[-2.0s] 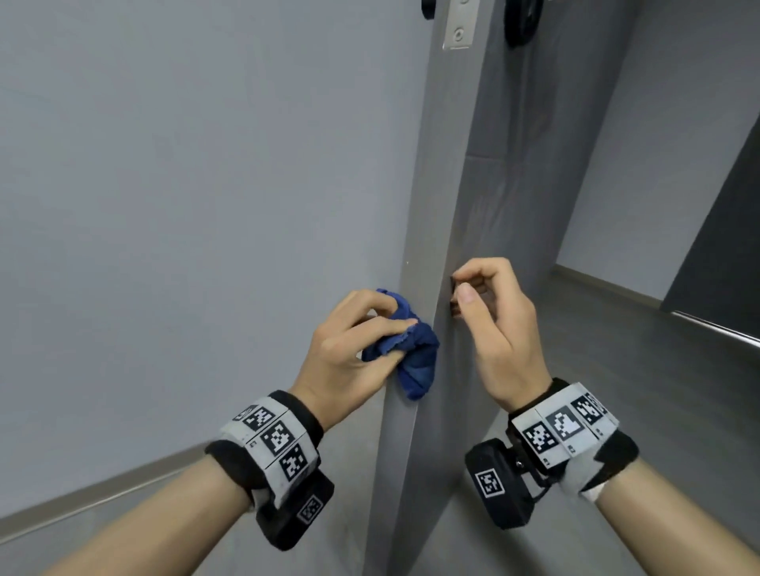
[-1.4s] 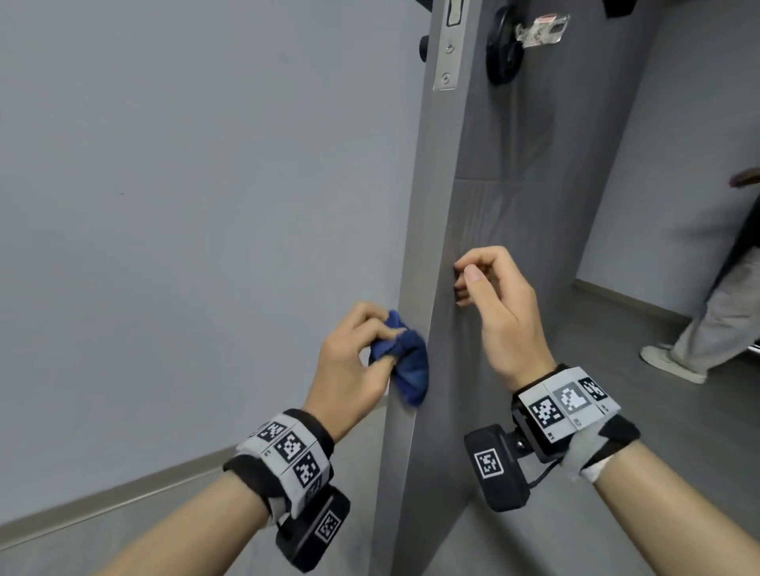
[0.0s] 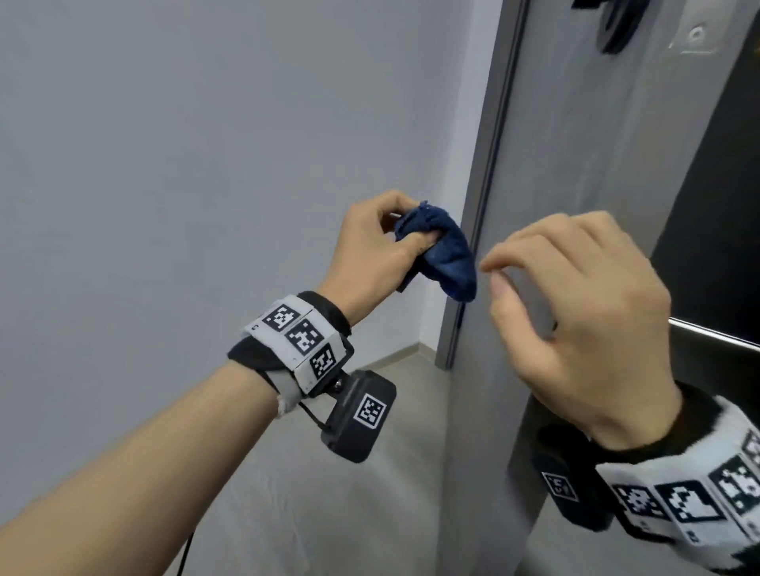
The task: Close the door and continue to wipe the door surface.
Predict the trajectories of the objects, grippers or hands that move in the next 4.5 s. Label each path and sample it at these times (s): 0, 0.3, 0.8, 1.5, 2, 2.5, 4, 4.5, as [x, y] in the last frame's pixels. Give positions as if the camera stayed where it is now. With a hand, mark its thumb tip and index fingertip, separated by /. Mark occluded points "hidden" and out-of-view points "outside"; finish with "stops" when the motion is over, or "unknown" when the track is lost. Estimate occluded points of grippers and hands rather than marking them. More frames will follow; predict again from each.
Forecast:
blue cloth: [439, 249] [433, 307] [406, 308] outside outside outside outside outside
gray door: [564, 190] [619, 287] [619, 287] [619, 287] outside outside outside outside
left hand: [430, 233]/[425, 229] [427, 291]/[427, 290] [405, 300]/[398, 296] outside outside outside outside outside
right hand: [505, 268]/[498, 270] [467, 347]/[467, 310] [413, 312]/[409, 302] outside outside outside outside outside

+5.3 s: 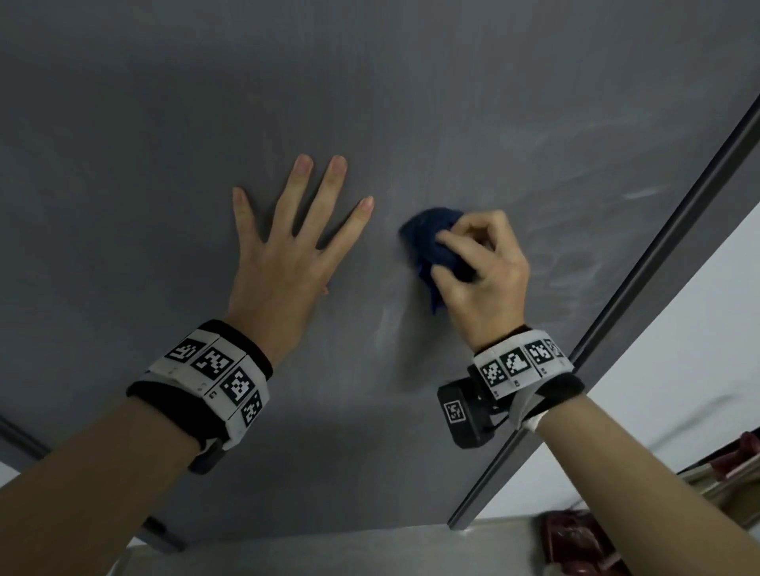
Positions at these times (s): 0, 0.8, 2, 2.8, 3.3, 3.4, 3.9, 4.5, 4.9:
blue cloth: [432, 246] [638, 265] [538, 183] [647, 213] [494, 299] [557, 310] [474, 336] [561, 354] [494, 321]
left hand: [311, 286]/[358, 195] [389, 263]/[436, 147] [386, 207]/[425, 32] [415, 256]/[459, 121] [416, 286]/[460, 177] [423, 293]/[465, 183] [377, 328]/[415, 234] [383, 333]/[412, 241] [385, 329]/[411, 239]
right hand: [446, 256]/[443, 240] [641, 265]/[662, 260] [545, 204]/[546, 177] [652, 223]/[667, 205] [500, 305]/[500, 292] [560, 315]/[567, 305] [473, 352]/[487, 347] [573, 354]/[576, 346] [504, 332]/[509, 327]

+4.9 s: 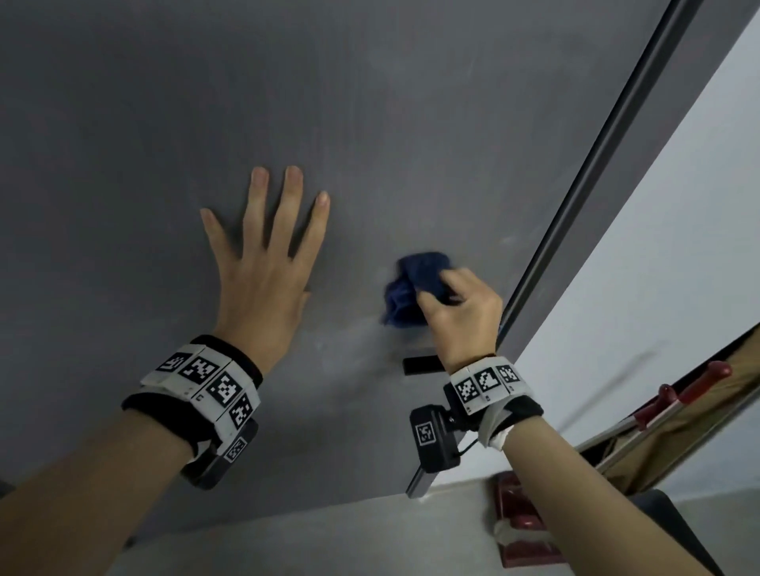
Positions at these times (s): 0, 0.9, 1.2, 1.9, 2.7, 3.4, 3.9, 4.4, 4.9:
blue cloth: [416, 285] [367, 321] [382, 324] [328, 340] [333, 358] [388, 341] [324, 376] [455, 392] [359, 401]
left hand: [299, 297]/[313, 195] [307, 318]/[310, 272] [327, 325]/[323, 285] [282, 370]/[272, 326] [305, 379]/[288, 332] [325, 368]/[303, 320] [300, 370]/[301, 328] [365, 393]/[373, 358] [341, 400]/[351, 368]
right hand: [425, 296]/[430, 291] [343, 359]/[360, 320] [369, 363]/[380, 323] [312, 377]/[315, 340] [327, 395]/[333, 357] [369, 380]/[385, 338] [324, 415]/[322, 381] [445, 425]/[451, 396] [357, 440]/[358, 404]

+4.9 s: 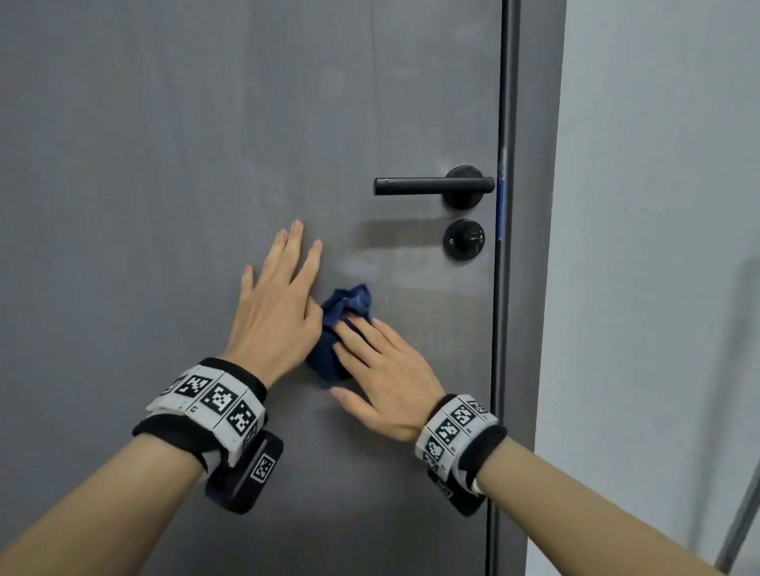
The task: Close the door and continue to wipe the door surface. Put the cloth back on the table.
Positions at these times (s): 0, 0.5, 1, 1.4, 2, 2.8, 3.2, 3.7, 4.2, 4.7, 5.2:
blue cloth: [341, 328] [477, 354] [401, 251] [335, 295] [491, 255] [493, 229] [508, 243] [492, 127] [522, 23] outside hidden
black lever door handle: [433, 185] [433, 185] [433, 185] [433, 185] [433, 185] [440, 184] [439, 182] [434, 164] [449, 9] stops
left hand: [308, 300]/[315, 238] [347, 317]/[326, 254] [303, 306]/[279, 241] [268, 298]/[257, 235] [391, 220]/[379, 157] [409, 189]/[414, 190] [410, 189]/[415, 188] [415, 202]/[417, 191] [397, 2]/[392, 45] outside unknown
right hand: [339, 388]/[343, 345] [479, 389]/[481, 365] [391, 296]/[404, 262] [361, 336]/[339, 301] [498, 290]/[485, 274] [502, 241]/[501, 227] [517, 252]/[515, 248] [503, 139]/[496, 129] [544, 17]/[536, 24] outside unknown

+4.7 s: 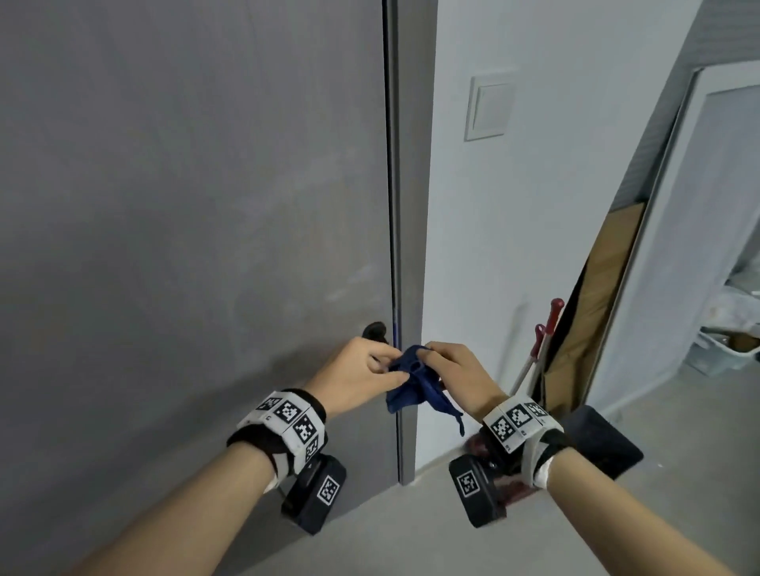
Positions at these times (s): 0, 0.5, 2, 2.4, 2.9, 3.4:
blue cloth: [418, 382] [550, 524] hidden hidden hidden hidden
left hand: [404, 375]/[413, 365] [514, 468]/[523, 479] unknown
right hand: [420, 349]/[422, 374] [576, 527]/[571, 543] unknown

